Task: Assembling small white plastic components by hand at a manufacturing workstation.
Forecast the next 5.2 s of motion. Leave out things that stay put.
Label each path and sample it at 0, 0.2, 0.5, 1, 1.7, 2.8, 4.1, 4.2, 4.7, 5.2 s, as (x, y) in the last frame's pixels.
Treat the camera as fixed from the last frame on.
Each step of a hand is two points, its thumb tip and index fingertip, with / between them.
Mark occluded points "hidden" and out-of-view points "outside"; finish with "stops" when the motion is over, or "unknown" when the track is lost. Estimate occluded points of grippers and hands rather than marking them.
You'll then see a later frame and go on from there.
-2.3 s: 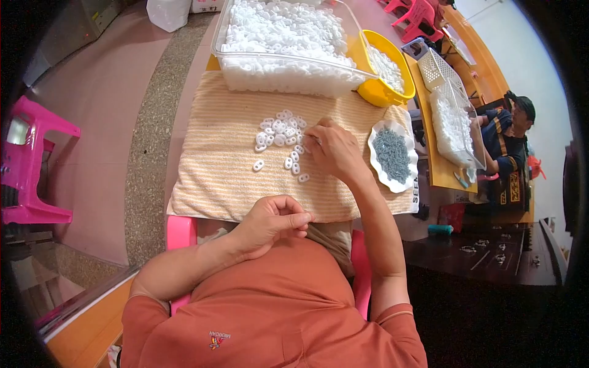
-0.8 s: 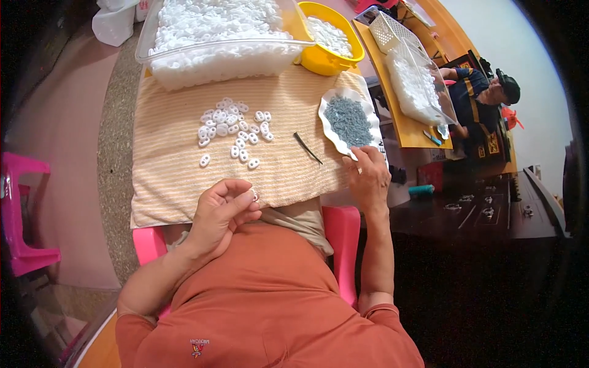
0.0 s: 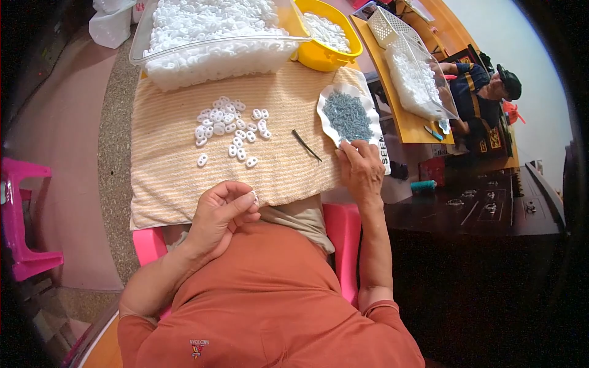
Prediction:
small white plastic insert: (254, 196) (254, 196) (255, 196) (256, 196) (267, 198) hidden hidden hidden hidden hidden
tiny metal spring: hidden hidden hidden hidden (273, 190) hidden (287, 180) (293, 171) (302, 163) hidden
right hand: (343, 152)/(346, 144) (343, 150)/(345, 145) (348, 148)/(350, 145) (352, 144)/(353, 141) (280, 189)/(277, 187) (270, 198)/(266, 199) (293, 179)/(288, 181) (300, 170)/(294, 172) (306, 164)/(301, 163) (288, 189)/(285, 187)

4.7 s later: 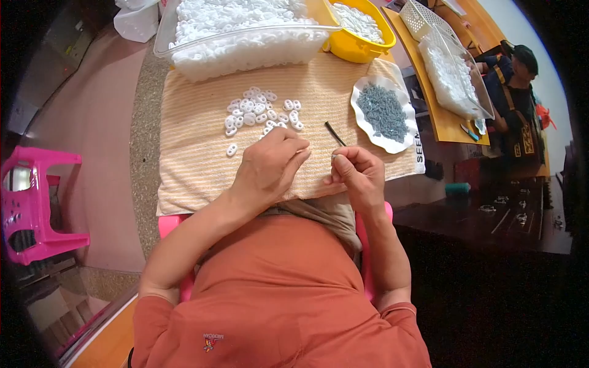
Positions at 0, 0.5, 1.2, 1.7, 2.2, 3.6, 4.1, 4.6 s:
tiny metal spring: (333, 156) hidden hidden hidden hidden hidden hidden (335, 171)
left hand: (305, 155)/(305, 147) (308, 183)/(310, 185) (304, 184)/(303, 186) (304, 185)/(302, 185) (302, 187)/(298, 182) (300, 182)/(299, 181) (298, 177)/(300, 179) (317, 162)/(315, 158)
right hand: (338, 157)/(333, 156) (318, 183)/(315, 180) (313, 182)/(310, 183) (313, 182)/(310, 181) (313, 183)/(309, 185) (311, 180)/(307, 180) (310, 179)/(306, 179) (340, 172)/(335, 171)

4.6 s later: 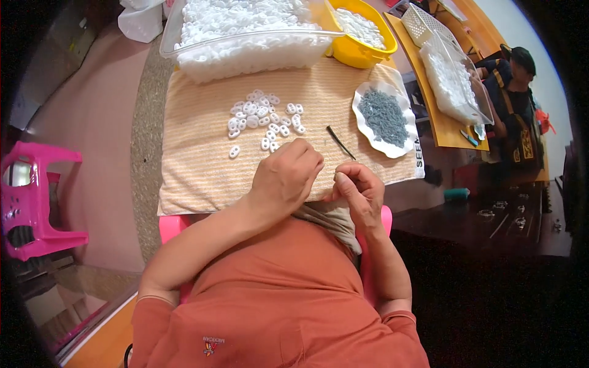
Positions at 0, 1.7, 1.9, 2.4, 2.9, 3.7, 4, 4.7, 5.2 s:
tiny metal spring: (336, 174) hidden (312, 188) (311, 188) (310, 187) hidden hidden (308, 182) (310, 186)
left hand: (319, 165)/(317, 161) (304, 190)/(308, 183) (304, 190)/(308, 183) (305, 191)/(308, 185) (304, 188)/(307, 182) (305, 192)/(309, 185) (304, 191)/(308, 184) (300, 184)/(303, 178) (303, 186)/(306, 180)

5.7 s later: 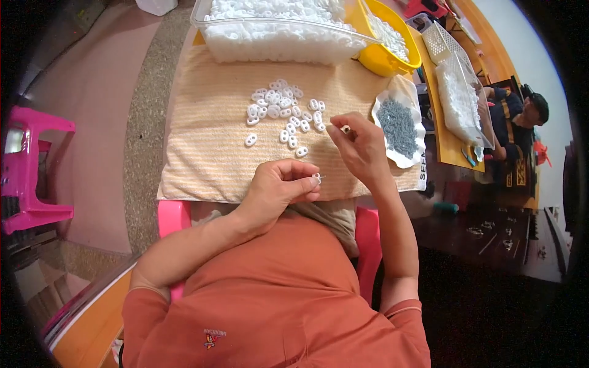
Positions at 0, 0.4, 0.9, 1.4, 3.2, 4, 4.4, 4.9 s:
white oval two-hole plastic shell: (318, 117) (314, 117) (312, 118) (331, 147) (325, 167) (320, 170) (321, 171) (324, 173)
right hand: (333, 130)/(336, 126) (323, 122)/(325, 117) (317, 118)/(320, 114) (333, 149)/(332, 142) (328, 174)/(325, 160) (324, 179)/(320, 164) (324, 179)/(320, 163) (328, 183)/(323, 166)

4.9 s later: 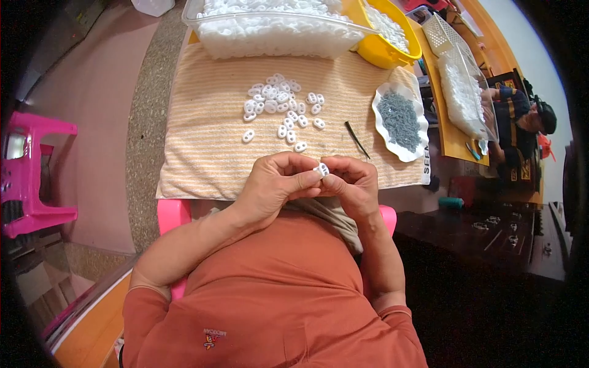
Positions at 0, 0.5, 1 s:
left hand: (315, 173)/(317, 167) (316, 175)/(315, 170) (319, 180)/(316, 180)

